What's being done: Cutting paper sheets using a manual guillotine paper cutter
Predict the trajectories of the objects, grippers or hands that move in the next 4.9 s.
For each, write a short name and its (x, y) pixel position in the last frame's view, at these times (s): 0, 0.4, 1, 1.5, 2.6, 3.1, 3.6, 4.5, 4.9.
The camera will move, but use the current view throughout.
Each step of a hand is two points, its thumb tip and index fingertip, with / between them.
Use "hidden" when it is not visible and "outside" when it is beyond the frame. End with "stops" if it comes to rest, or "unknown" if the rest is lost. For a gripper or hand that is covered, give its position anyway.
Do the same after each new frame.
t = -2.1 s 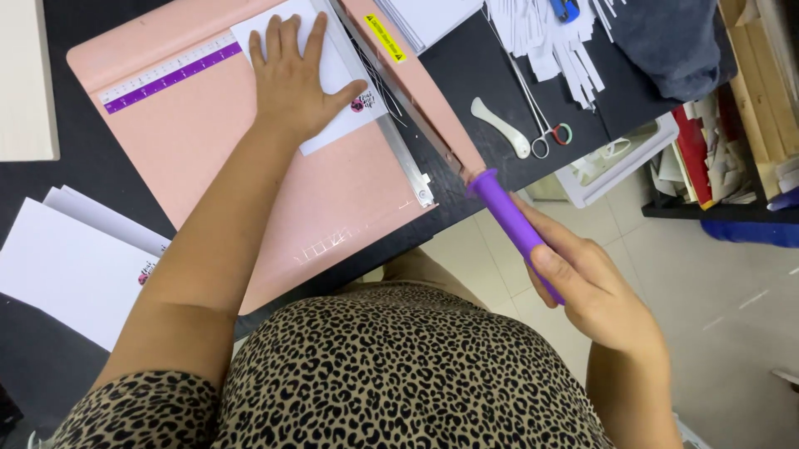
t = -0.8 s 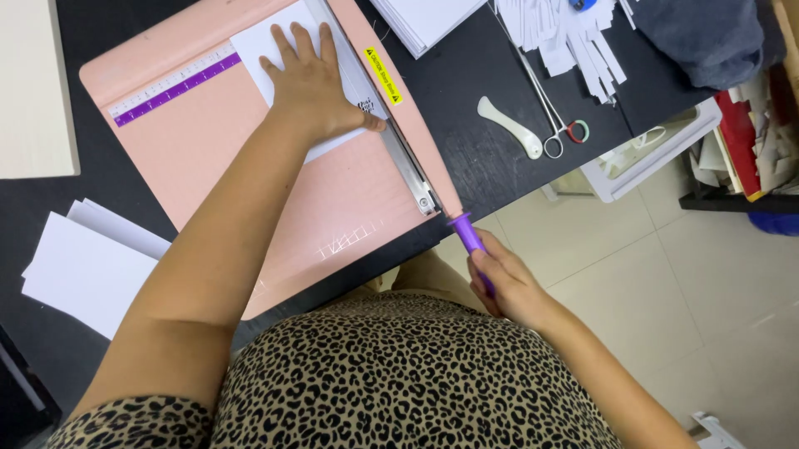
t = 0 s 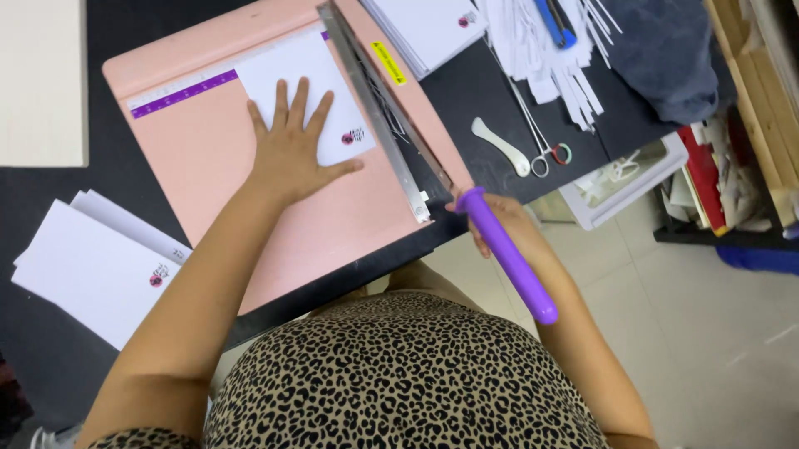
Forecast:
pink cutter blade arm with purple handle: (442, 147) (442, 147) (442, 147) (442, 147) (442, 147) (442, 147) (442, 147) (442, 147) (419, 125)
folded white card with pink logo: (306, 105) (251, 134) (144, 233) (124, 268) (86, 282) stops
folded white card with pink logo: (431, 27) (431, 27) (391, 2) outside (242, 237) (231, 246) (236, 246) (272, 91) (260, 77)
left hand: (364, 163)/(330, 91) (276, 173)/(191, 134) (138, 300)/(111, 289) (135, 315)/(107, 315) (294, 200)/(244, 174) (283, 203)/(249, 185) (328, 224)/(261, 172) (328, 159)/(301, 84) (315, 146)/(282, 73)
right hand: (470, 204)/(452, 205) (436, 72)/(450, 34) (426, 64)/(452, 3) (429, 24)/outside (320, 129)/(245, 69) unknown

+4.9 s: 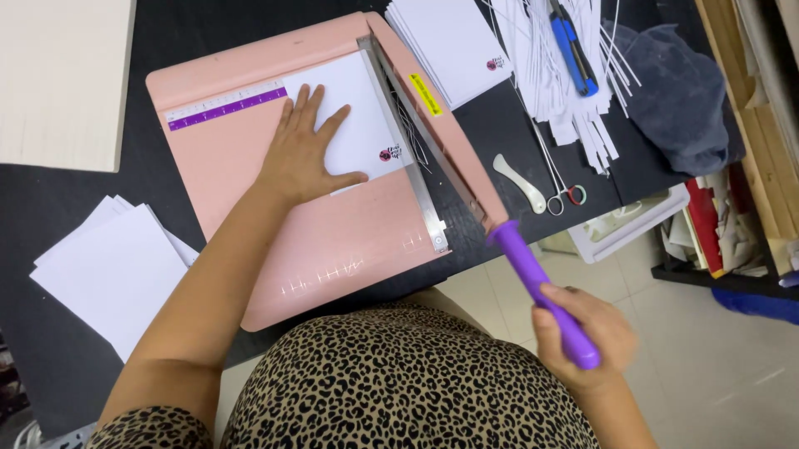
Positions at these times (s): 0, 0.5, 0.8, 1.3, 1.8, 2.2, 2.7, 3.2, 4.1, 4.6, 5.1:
pink cutter blade arm with purple handle: (474, 181) (510, 159) (506, 165) (489, 170) (493, 174) (504, 184) (510, 214) (516, 236) (506, 176) (502, 179) (470, 207)
folded white card with pink logo: (346, 122) (362, 122) (361, 122) (348, 130) (351, 132) (366, 133) (375, 139) (386, 142) (369, 134) (371, 130) (378, 129)
left hand: (366, 179)/(347, 108) (382, 180)/(365, 104) (380, 182)/(362, 107) (367, 196)/(348, 114) (366, 197)/(351, 117) (376, 197)/(365, 116) (382, 204)/(376, 122) (389, 208)/(387, 123) (384, 187)/(370, 118) (425, 175)/(393, 83) (427, 178)/(401, 83)
right hand: (539, 313)/(546, 292) (655, 324)/(640, 294) (646, 334)/(629, 303) (633, 334)/(614, 306) (599, 343)/(630, 311) (562, 313)/(635, 306) (532, 289)/(608, 273) (558, 399)/(598, 291) (537, 270)/(557, 244) (606, 336)/(554, 265) (495, 297)/(486, 302)

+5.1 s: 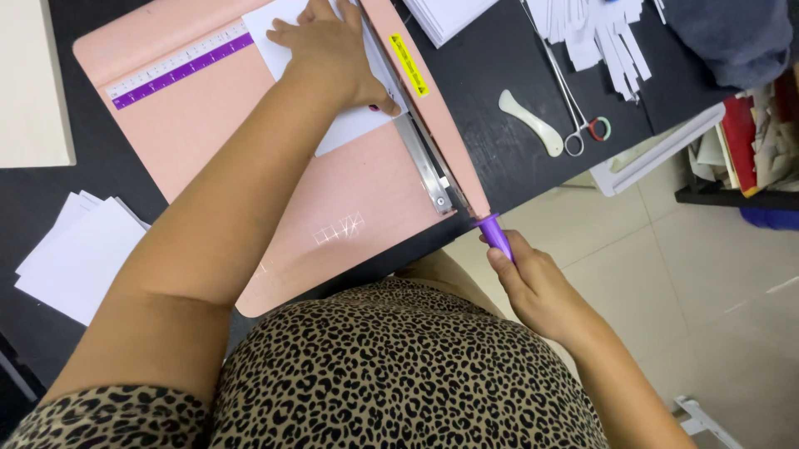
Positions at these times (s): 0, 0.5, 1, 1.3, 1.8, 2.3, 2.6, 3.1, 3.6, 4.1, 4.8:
pink cutter blade arm with purple handle: (452, 150) (457, 139) (497, 96) (486, 108) (473, 127) (461, 116) (459, 112) (463, 113) (455, 153) (470, 145) (441, 140)
folded white card with pink logo: (327, 69) (325, 57) (319, 89) (270, 127) (282, 71) (281, 69) (281, 66) (285, 65) (286, 61) (287, 61) (280, 61)
left hand: (398, 120)/(344, 0) (398, 106)/outside (339, 171)/(328, 86) (322, 175)/(272, 119) (342, 107)/(289, 57) (341, 103)/(289, 55) (342, 102)/(288, 53) (343, 94)/(293, 49) (377, 79)/outside (374, 78)/outside (271, 134)/(278, 91)
right hand: (493, 252)/(485, 255) (522, 254)/(495, 222) (637, 317)/(654, 209) (646, 311)/(643, 240) (636, 351)/(630, 272) (623, 337)/(615, 265) (624, 334)/(618, 260) (621, 341)/(603, 253) (524, 314)/(512, 251) (555, 377)/(579, 220) (460, 54)/outside

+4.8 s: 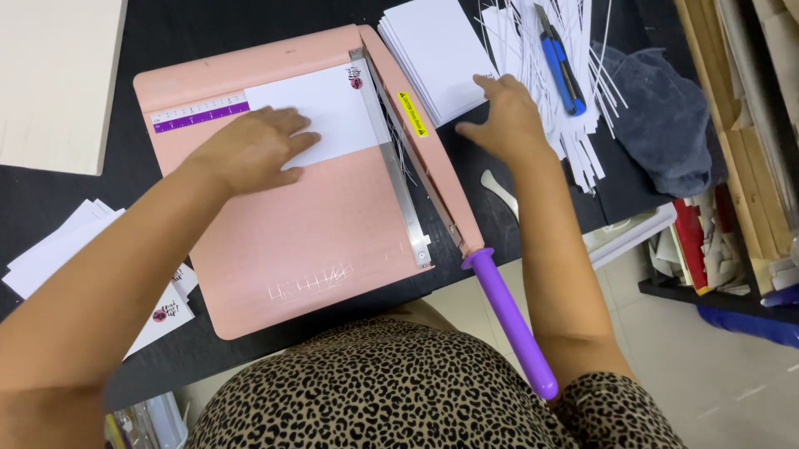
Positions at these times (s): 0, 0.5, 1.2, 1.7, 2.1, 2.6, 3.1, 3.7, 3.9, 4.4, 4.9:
pink cutter blade arm with purple handle: (449, 197) (449, 197) (449, 197) (449, 197) (449, 197) (449, 197) (449, 197) (477, 163) stops
folded white card with pink logo: (100, 284) (100, 284) (100, 284) (103, 284) (121, 272) (199, 132) (279, 120) (309, 119) (316, 116) stops
folded white card with pink logo: (317, 116) (314, 116) (223, 227) (231, 227) stops
left hand: (296, 172)/(309, 139) (293, 161)/(302, 152) (207, 264)/(189, 252) (155, 291)/(68, 299) (134, 283)/(76, 296) (224, 175)/(204, 145) (331, 180)/(306, 107) (364, 155)/(332, 104) (369, 149)/(338, 99) stops
right hand: (464, 133)/(479, 81) (471, 284)/(514, 230) (446, 191)/(473, 165) (407, 235)/(400, 227) (415, 236)/(410, 228) (453, 256)/(446, 248) (485, 321)/(509, 307) (581, 315)/(630, 297) (585, 312)/(610, 296) (569, 303)/(606, 292) (574, 306)/(617, 295)

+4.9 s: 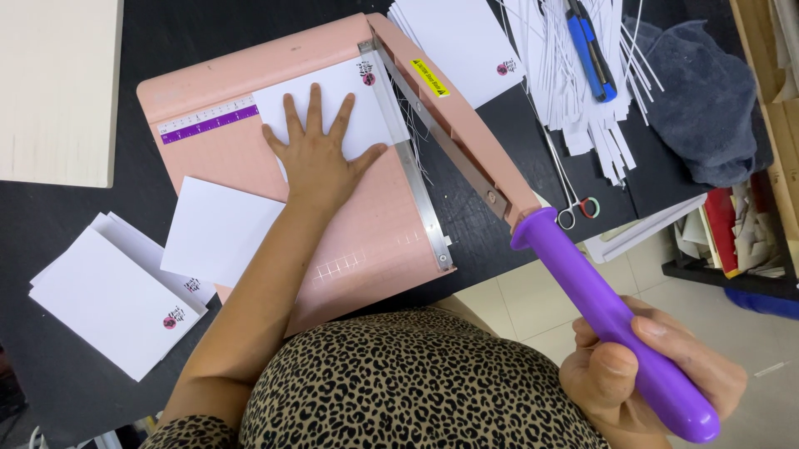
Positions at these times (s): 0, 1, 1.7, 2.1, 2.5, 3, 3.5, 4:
pink cutter blade arm with purple handle: (502, 175) (480, 215) (486, 217) (414, 243) stops
folded white card with pink logo: (330, 115) (336, 116) (312, 112) (253, 225) (264, 224) (254, 240) stops
left hand: (384, 146)/(349, 95) (397, 131)/(367, 70) (284, 153)/(299, 152) (215, 264)/(228, 245) (260, 253)/(192, 199) (204, 254)/(186, 249) (216, 253)/(192, 256) (211, 257)/(188, 250)
right hand: (621, 339)/(668, 323) (520, 356)/(518, 295) (548, 335)/(597, 293) (461, 281)/(468, 249) (445, 277)/(440, 255) (447, 278)/(442, 257) stops

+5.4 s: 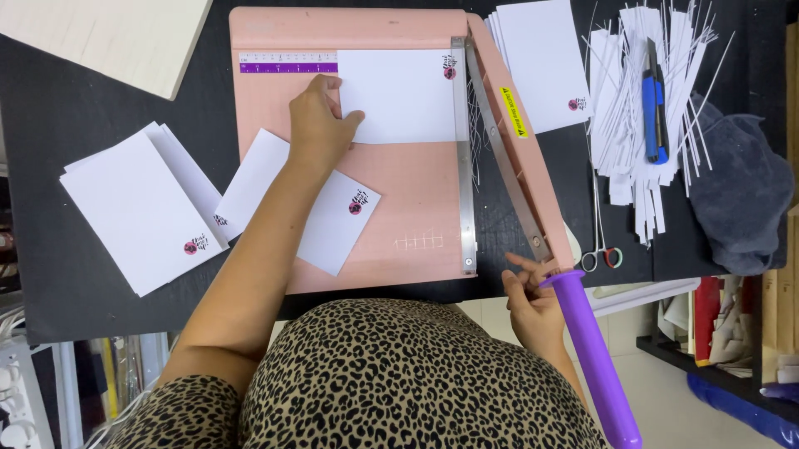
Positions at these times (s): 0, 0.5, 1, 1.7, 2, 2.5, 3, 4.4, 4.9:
folded white card with pink logo: (402, 96) (366, 127) (337, 185) (381, 229) (366, 215) (195, 184) (190, 195) stops
folded white card with pink logo: (300, 202) (300, 202) (311, 204) (247, 281) (254, 260) hidden hidden hidden hidden
folded white card with pink logo: (543, 66) (543, 66) (543, 66) (543, 66) (543, 66) (543, 66) (543, 66) (633, 79) (578, 223)
left hand: (356, 114)/(340, 84) (314, 122)/(316, 97) (293, 189)/(273, 149) (337, 237)/(323, 227) (313, 223)/(300, 200) (192, 209)/(150, 120) (194, 194)/(147, 103) (369, 148)/(371, 112) (455, 197)/(455, 181)
right hand: (508, 273)/(507, 257) (483, 274)/(480, 259) (392, 242)/(415, 201) (411, 234)/(438, 219) (391, 240)/(409, 218) (429, 250)/(430, 225) (508, 273)/(496, 256) (658, 128)/(657, 117) (595, 257)/(591, 242)

